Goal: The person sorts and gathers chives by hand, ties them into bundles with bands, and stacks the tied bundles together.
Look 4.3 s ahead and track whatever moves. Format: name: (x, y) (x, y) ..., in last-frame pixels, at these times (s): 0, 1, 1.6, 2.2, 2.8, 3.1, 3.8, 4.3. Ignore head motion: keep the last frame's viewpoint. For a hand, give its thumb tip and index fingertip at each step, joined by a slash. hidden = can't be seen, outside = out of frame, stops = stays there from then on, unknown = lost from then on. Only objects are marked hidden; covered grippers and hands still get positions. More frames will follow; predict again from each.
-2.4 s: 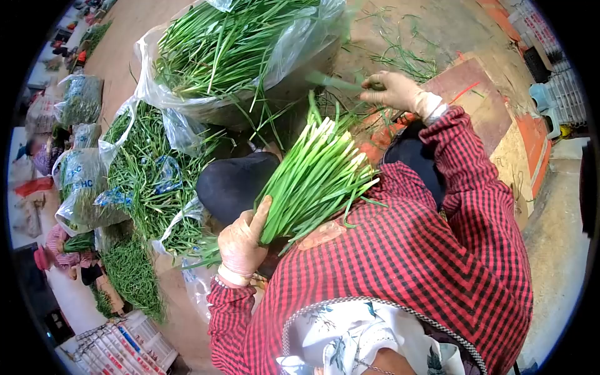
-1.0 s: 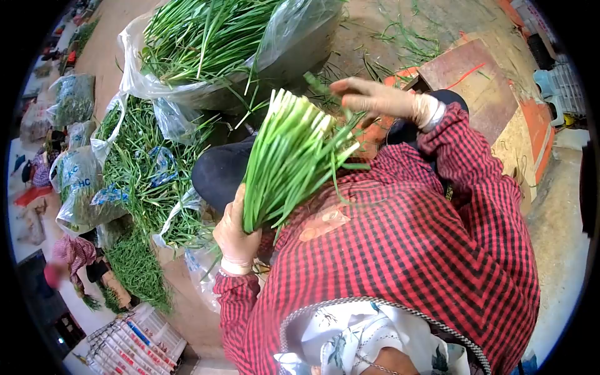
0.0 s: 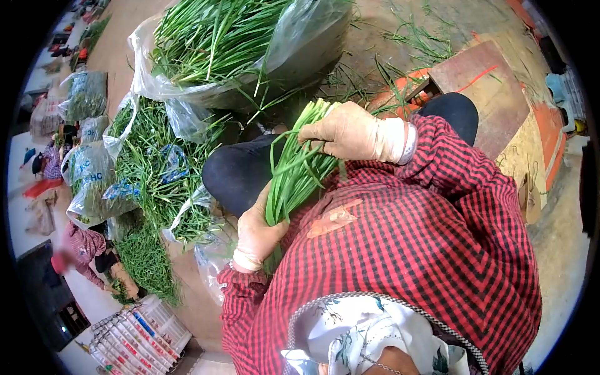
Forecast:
trimmed bunch of chives: (298, 171) (312, 168) (293, 153) (295, 148) (300, 151) (292, 146) (274, 149) (314, 161)
left hand: (284, 218)/(272, 180) (287, 222)/(279, 185) (281, 211)/(267, 175) (273, 210)/(260, 168) (281, 208)/(266, 168) (277, 203)/(261, 165) (273, 208)/(260, 181) (300, 226)/(301, 192)
right hand: (314, 154)/(300, 137) (344, 64)/(337, 72) (324, 115)/(317, 113) (386, 60)/(387, 59) (362, 71)/(366, 68) (331, 122)/(337, 97) (388, 100)/(388, 92) (348, 52)/(344, 56)

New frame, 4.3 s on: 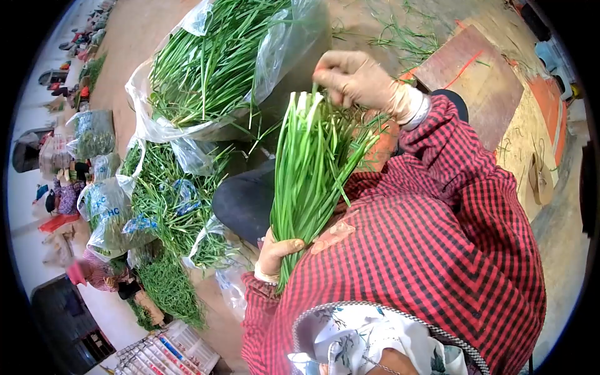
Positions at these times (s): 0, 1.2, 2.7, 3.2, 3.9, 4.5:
trimmed bunch of chives: (307, 183) (311, 184) (297, 186) (307, 183) (286, 182) (301, 181)
right hand: (317, 78)/(316, 82) (352, 69)/(354, 68) (322, 92)/(322, 80) (326, 57)/(326, 50) (308, 147)/(308, 133) (368, 61)/(365, 54)

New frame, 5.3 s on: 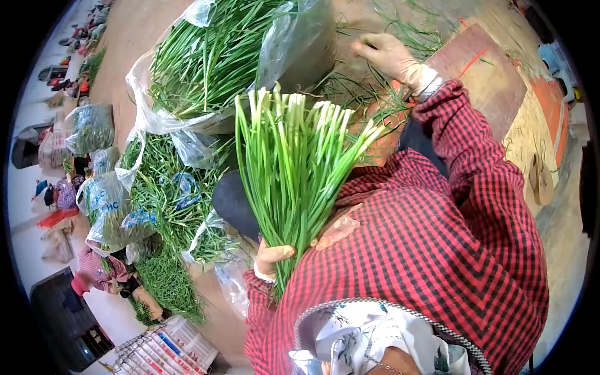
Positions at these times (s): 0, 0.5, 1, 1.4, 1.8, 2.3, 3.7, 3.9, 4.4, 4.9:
trimmed bunch of chives: (292, 178) (313, 84) (380, 65) (371, 74) (373, 74) (378, 73) (385, 76) (383, 81) (378, 85) (373, 87)
left hand: (288, 250)/(300, 224) (321, 154)/(282, 110) (361, 97)/(351, 91) (321, 31)/(309, 16) (290, 23)/(290, 21) (323, 36)/(319, 40) (366, 29)/(357, 12) (356, 29)/(349, 21) (357, 39)/(358, 13) outside
right hand: (351, 51)/(357, 44) (340, 89)/(298, 92) (378, 75)/(354, 63) (371, 101)/(345, 74) (374, 95)/(353, 70) (383, 96)/(362, 69) (376, 98)/(363, 54) (375, 105)/(362, 63) (371, 106)/(360, 67) (373, 112)/(363, 71)

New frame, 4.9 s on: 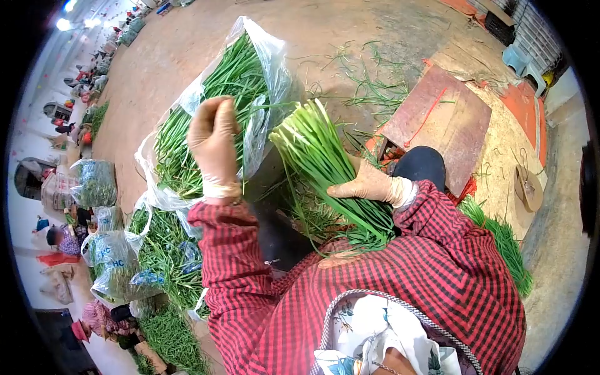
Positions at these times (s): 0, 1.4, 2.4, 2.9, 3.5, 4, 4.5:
trimmed bunch of chives: (330, 171) (327, 171) (308, 205) (320, 198) (327, 124) hidden (466, 120)
left hand: (236, 106)/(232, 100) (296, 151)/(273, 120) (270, 143)/(285, 114) (272, 133)/(274, 109) (299, 111)/(290, 76) (489, 3)/outside (419, 136)/(419, 140)
right hand: (330, 193)/(323, 156) (322, 193)/(323, 142) (302, 166)/(293, 136) (296, 158)/(298, 152) (316, 187)/(295, 86) (423, 61)/outside (448, 112)/(456, 97)

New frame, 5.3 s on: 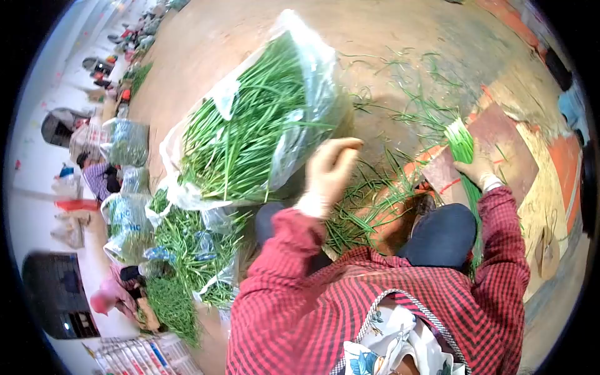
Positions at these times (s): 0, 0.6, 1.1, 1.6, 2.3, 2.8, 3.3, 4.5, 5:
trimmed bunch of chives: (471, 178) (431, 146) stops
leafy untrimmed bunch of chives: hidden hidden (215, 112) (219, 106) (211, 100) (223, 113) (218, 120) (219, 107) outside
left hand: (353, 153)/(355, 142) (188, 168)/(173, 157) (177, 158)/(168, 151) (194, 158)/(180, 152) (201, 156)/(182, 152) (186, 129)/(195, 123) (191, 135)/(197, 128) (183, 126)/(196, 106) (204, 121)/(212, 113)
right hand: (463, 161)/(481, 129) (227, 175)/(211, 169) (203, 135)/(201, 108) (208, 130)/(222, 116) (215, 114)/(209, 98) (228, 133)/(215, 109) (217, 139)/(185, 123) (212, 134)/(200, 103) unknown

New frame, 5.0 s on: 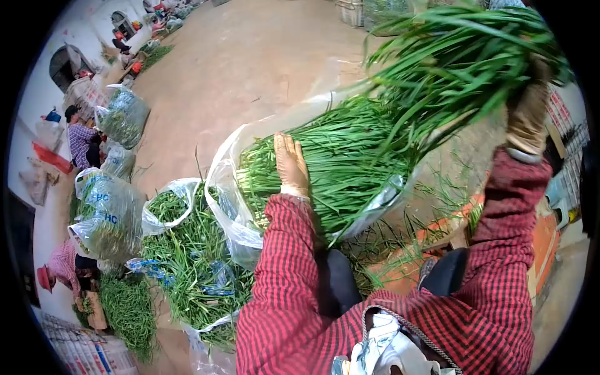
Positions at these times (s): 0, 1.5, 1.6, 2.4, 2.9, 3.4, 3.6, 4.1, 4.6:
leafy untrimmed bunch of chives: (469, 61) (419, 271) (421, 268) (404, 273) (434, 270) (381, 294) (374, 303) (351, 314) (370, 330)
left hand: (275, 140)/(278, 132) (417, 259)/(427, 264) (421, 260)/(432, 267) (412, 266)/(414, 271) (428, 306)/(427, 290) (364, 345)/(362, 322) (355, 352)/(353, 333) (343, 353)/(345, 333) (353, 363)/(356, 342)
right hand: (528, 50)/(518, 37) (408, 257)/(417, 250) (408, 254)/(417, 249) (400, 300)/(418, 282) (469, 248)/(450, 239) (430, 240)/(421, 238) (435, 234)/(424, 237) (403, 311)/(402, 283) (376, 292)/(374, 284)

